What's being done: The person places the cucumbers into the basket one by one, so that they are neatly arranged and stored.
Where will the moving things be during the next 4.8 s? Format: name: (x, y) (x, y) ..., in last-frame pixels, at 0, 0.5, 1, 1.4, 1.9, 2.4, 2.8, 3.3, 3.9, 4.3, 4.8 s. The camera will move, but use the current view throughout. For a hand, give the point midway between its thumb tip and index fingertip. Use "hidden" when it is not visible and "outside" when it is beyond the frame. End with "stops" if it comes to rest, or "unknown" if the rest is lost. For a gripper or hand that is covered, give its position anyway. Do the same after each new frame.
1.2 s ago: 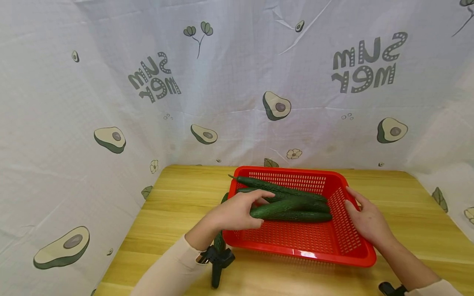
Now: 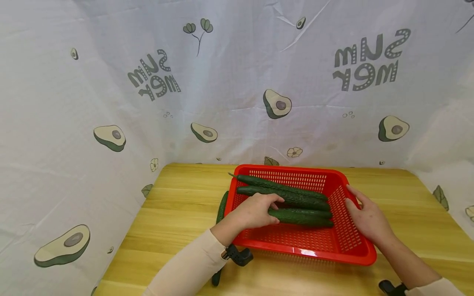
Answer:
long dark green cucumber: (289, 216) (287, 231) stops
long dark green cucumber: (219, 229) (219, 229) (219, 229) (219, 229) (219, 229) (215, 240) (215, 241) (207, 230) (201, 217) (205, 212) (237, 207)
left hand: (292, 213) (288, 207) (268, 198) (234, 193) (224, 215) (230, 228) (228, 228) (218, 221) (212, 212) (220, 211) (241, 214)

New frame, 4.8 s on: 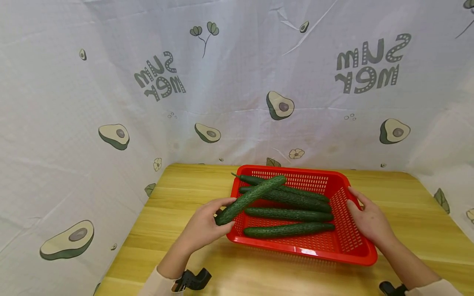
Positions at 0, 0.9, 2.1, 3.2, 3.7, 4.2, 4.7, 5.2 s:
long dark green cucumber: (242, 203) (289, 212) (289, 216) (291, 221) stops
left hand: (244, 213) (291, 211) (292, 215) (287, 198) (277, 204) (305, 225) stops

